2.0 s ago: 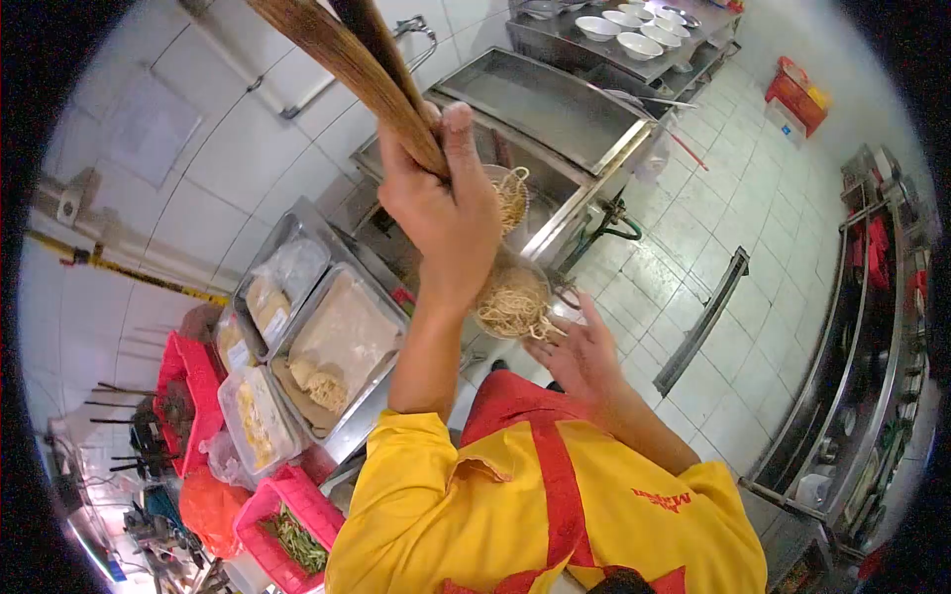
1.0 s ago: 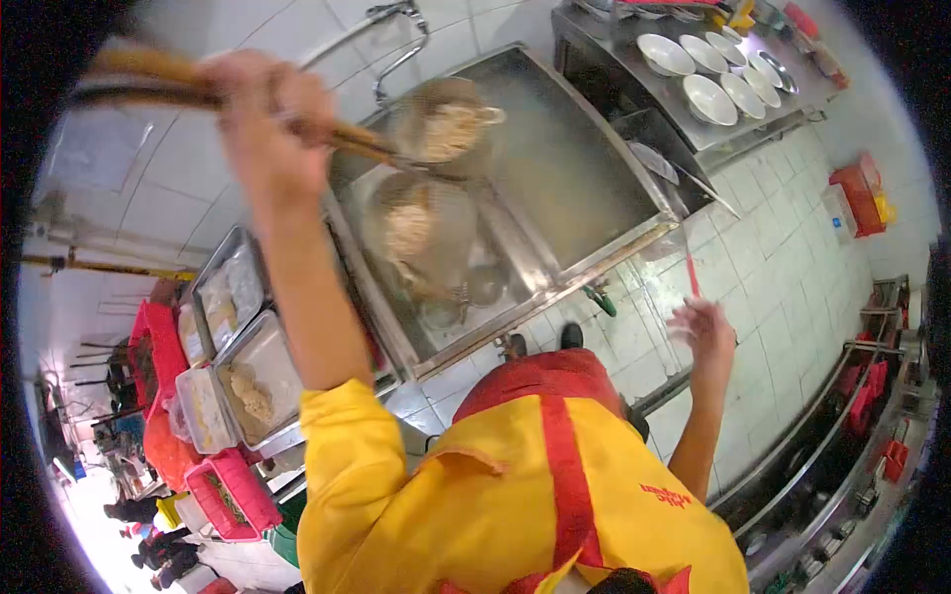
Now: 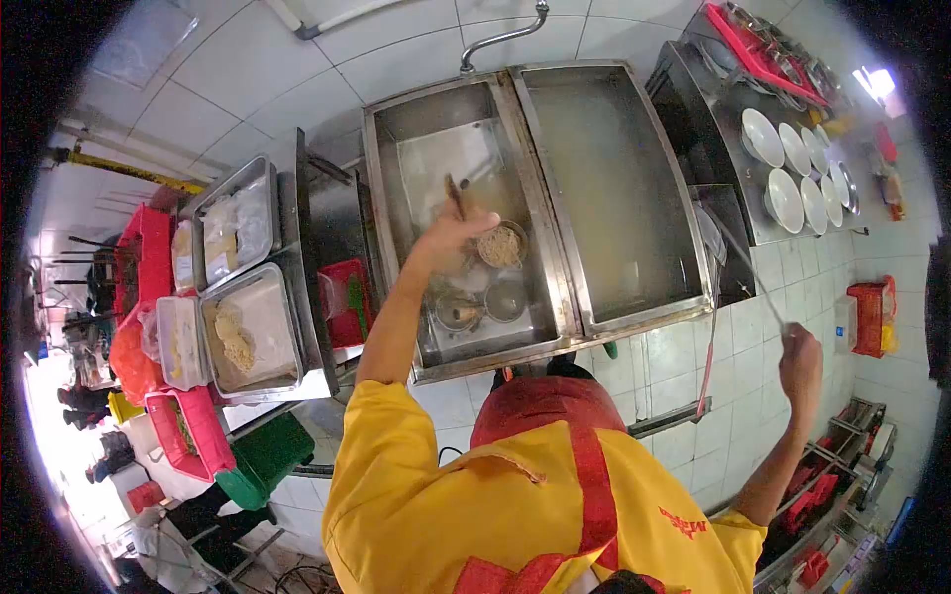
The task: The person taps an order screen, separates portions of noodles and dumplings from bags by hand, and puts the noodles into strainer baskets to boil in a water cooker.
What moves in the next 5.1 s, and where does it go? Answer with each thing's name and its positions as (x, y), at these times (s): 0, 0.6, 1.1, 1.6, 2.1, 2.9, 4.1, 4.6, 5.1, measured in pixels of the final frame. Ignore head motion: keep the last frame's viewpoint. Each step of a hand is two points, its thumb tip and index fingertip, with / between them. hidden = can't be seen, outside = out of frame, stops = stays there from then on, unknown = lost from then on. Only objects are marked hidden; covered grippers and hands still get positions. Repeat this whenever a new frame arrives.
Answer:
pair of wooden-handled strainer baskets: (483, 238) (482, 252) (480, 256) (477, 252) (464, 249) (468, 246) (459, 231) (460, 228) (461, 245)
long metal stirring utensil: (755, 278) (519, 253) (519, 270) (498, 271) (469, 255) hidden hidden hidden hidden
left hand: (490, 216)/(481, 218) (476, 200)/(451, 234) (472, 190)/(450, 231) (469, 180)/(453, 217) (464, 189)/(455, 229) (470, 178)/(465, 215) (425, 146)/(434, 184) (428, 151)/(434, 182) (423, 191)/(425, 216)
right hand: (785, 339)/(782, 330) (530, 260)/(534, 260) (536, 258)/(537, 252) (517, 269)/(519, 265) (480, 275)/(482, 270) (488, 279)/(490, 276) (496, 276)/(497, 267) (502, 269)/(506, 261) (562, 294)/(562, 283)

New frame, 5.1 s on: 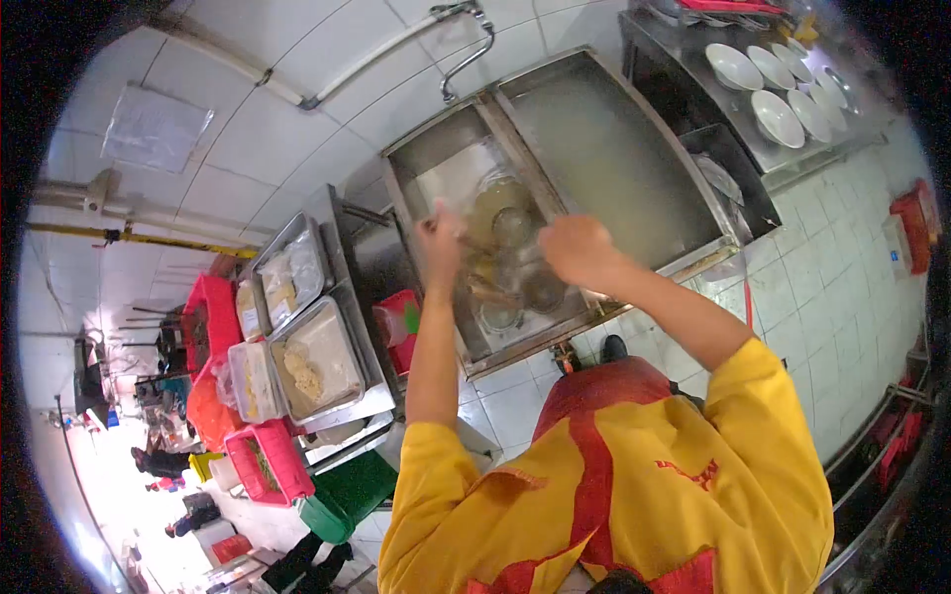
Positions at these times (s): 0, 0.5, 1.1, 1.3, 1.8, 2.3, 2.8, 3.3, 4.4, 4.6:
pair of wooden-handled strainer baskets: (484, 247) (501, 271) stops
portion of raw yellow noodles: (305, 380) (305, 380) (305, 380) (305, 380) (311, 358) (292, 356) (306, 355) (319, 368) (285, 363) (279, 362)
left hand: (432, 204)/(441, 225) (412, 249)/(451, 235) (413, 439)/(434, 421) (400, 448)/(415, 437) (326, 479)/(340, 467) (272, 406)/(272, 401) (283, 372)/(285, 368) (309, 364)/(305, 350) (270, 379)/(264, 352) (270, 379)/(260, 351)
right hand: (563, 256)/(563, 248) (787, 203)/(790, 197) (400, 371)/(390, 364) (314, 396)/(317, 389) (306, 370)/(300, 356) (297, 369)/(284, 352) (308, 371)/(294, 359) (306, 364)/(307, 356) (290, 374)/(280, 356) (280, 374)/(276, 360)

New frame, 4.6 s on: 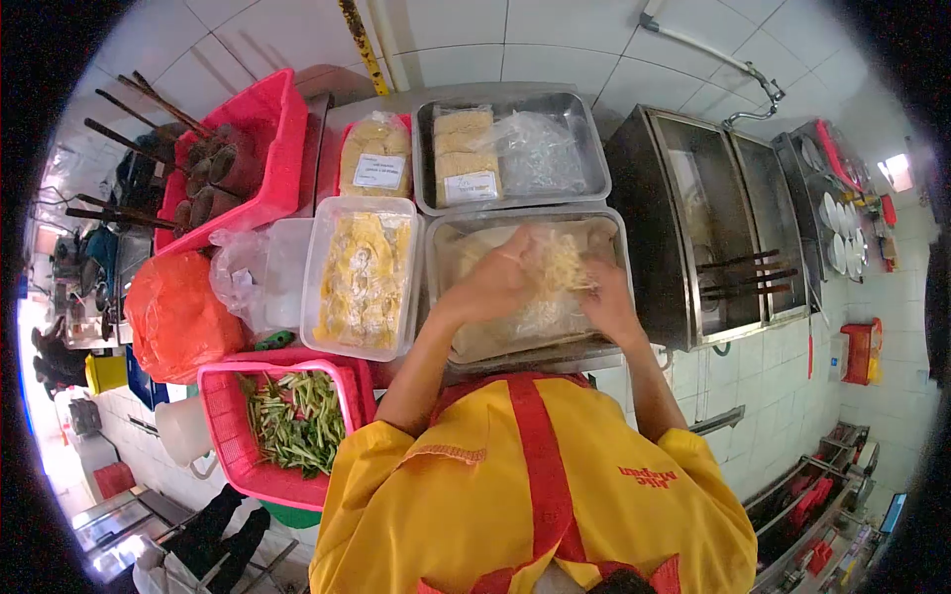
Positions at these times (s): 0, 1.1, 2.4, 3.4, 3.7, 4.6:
portion of raw yellow noodles: (557, 264) (564, 270) (571, 267) (535, 295) (568, 254) (580, 255)
portion of raw yellow noodles: (473, 258) (473, 258) (473, 258) (473, 258) (464, 264) (504, 282)
left hand: (534, 286)/(541, 232) (542, 288)/(555, 230) (575, 279)/(582, 224) (510, 295)/(506, 267) (483, 283)/(478, 255) (492, 296)/(481, 274)
right hand: (577, 284)/(581, 259) (591, 278)/(589, 247) (557, 290)/(558, 264) (571, 303)/(557, 269) (573, 271)/(575, 234) (515, 289)/(513, 268)

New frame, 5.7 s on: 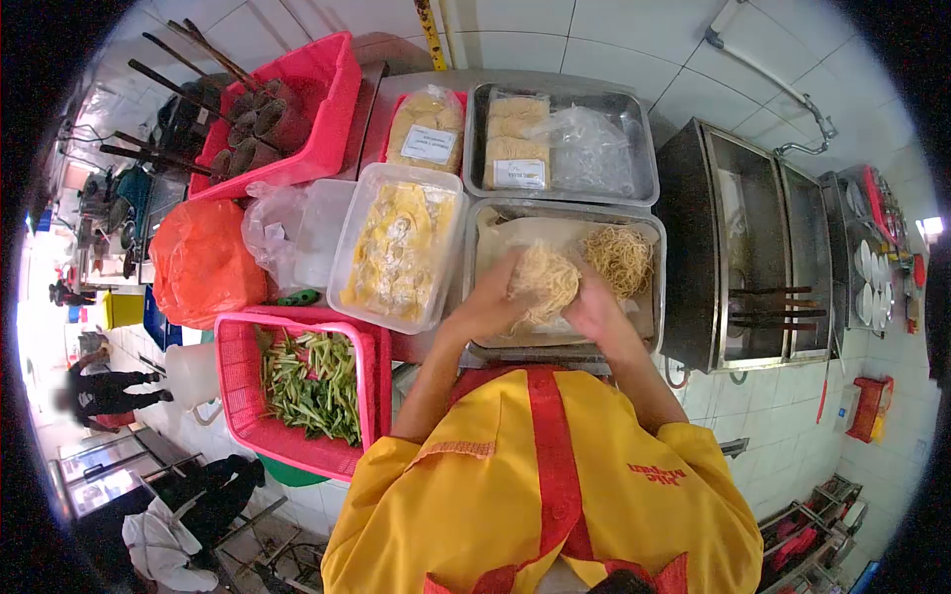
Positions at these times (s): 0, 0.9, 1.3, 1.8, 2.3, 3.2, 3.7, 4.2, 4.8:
left hand: (537, 291)/(529, 252) (508, 303)/(520, 265) (514, 301)/(504, 267) (519, 305)/(525, 265) (495, 321)/(504, 265) (518, 296)/(516, 246) (514, 303)/(521, 259) (524, 300)/(517, 250) (538, 299)/(531, 254)
right hand: (567, 253)/(551, 253) (567, 318)/(580, 258) (551, 301)/(550, 262) (578, 310)/(569, 266) (555, 288)/(549, 255) (554, 295)/(552, 255) (602, 299)/(593, 239) (557, 289)/(557, 255) (602, 293)/(593, 243)

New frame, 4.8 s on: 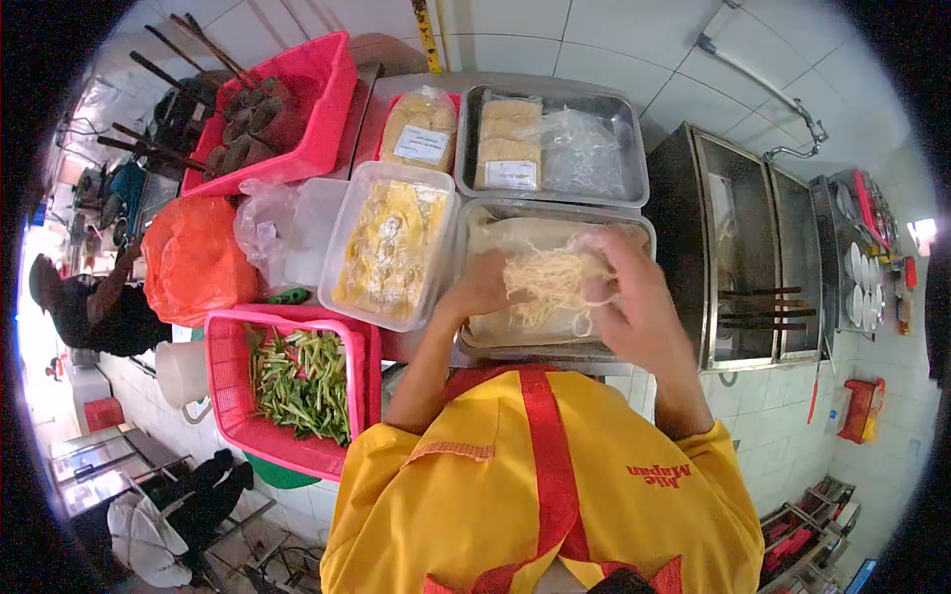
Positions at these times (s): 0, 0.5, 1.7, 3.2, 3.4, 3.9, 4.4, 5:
portion of raw yellow noodles: (553, 282) (542, 272) (514, 308) stops
handful of yellow dumplings: hidden hidden (394, 232) (505, 285) stops
handful of yellow dumplings: hidden hidden hidden (378, 252) (424, 247) (534, 241) (590, 256) (600, 257)
left hand: (528, 298)/(522, 254) (502, 282)/(503, 241) (414, 220)/(402, 217) (374, 255)/(369, 246) (412, 252)/(408, 238) (471, 258)/(468, 230) (289, 193)/(279, 191) (204, 82)/(178, 98)
right hand: (593, 287)/(584, 238) (545, 287)/(550, 248) (527, 284)/(528, 273) (577, 277)/(579, 270) (568, 278)/(563, 269) (564, 229)/(551, 216) (593, 275)/(594, 252) (638, 283)/(642, 275)

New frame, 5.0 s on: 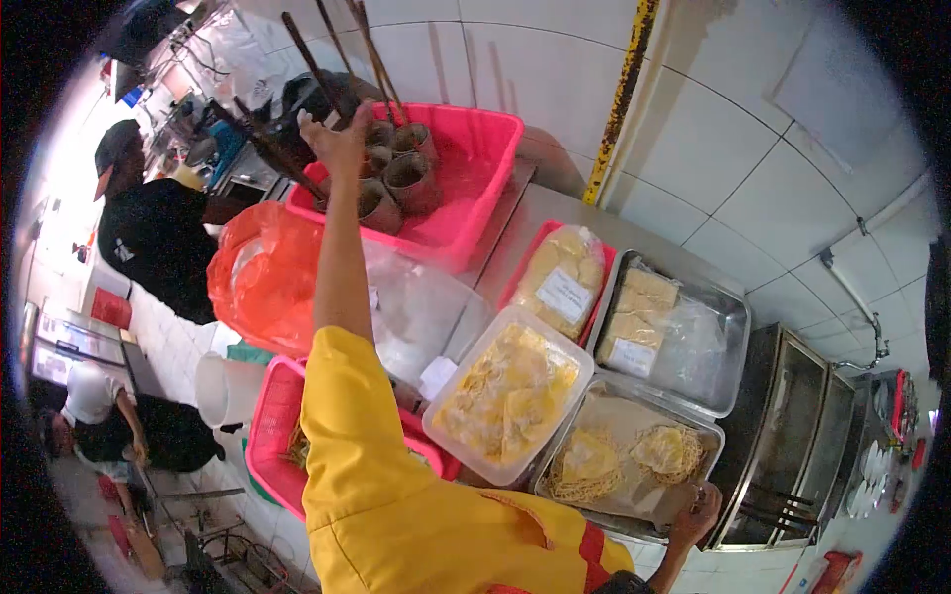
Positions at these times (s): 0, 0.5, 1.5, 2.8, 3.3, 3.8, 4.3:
portion of raw yellow noodles: (669, 453) (669, 453) (668, 470) outside (641, 584) (764, 559) outside
portion of raw yellow noodles: (582, 471) (582, 471) (582, 471) (584, 454) (626, 476) (723, 537) outside
handful of yellow dumplings: (587, 453) (587, 453) (587, 453) (576, 449) (643, 458) (729, 555) outside
handful of yellow dumplings: (667, 447) (667, 447) (666, 461) outside (631, 570) outside outside
pair of wooden-handled strainer baskets: (371, 175) (399, 169) (572, 510) (481, 503) (555, 473) (692, 518) (760, 588)
left hand: (361, 105)/(323, 104) (404, 92)/(400, 80) outside/(692, 582) (719, 567)/(702, 534) (784, 545)/(769, 511) (872, 529)/(873, 504) unknown
right hand: (696, 489)/(702, 482) (686, 486)/(693, 477) (675, 475)/(670, 449) (569, 470)/(599, 433) (630, 473)/(647, 444) (730, 563)/(769, 556) outside

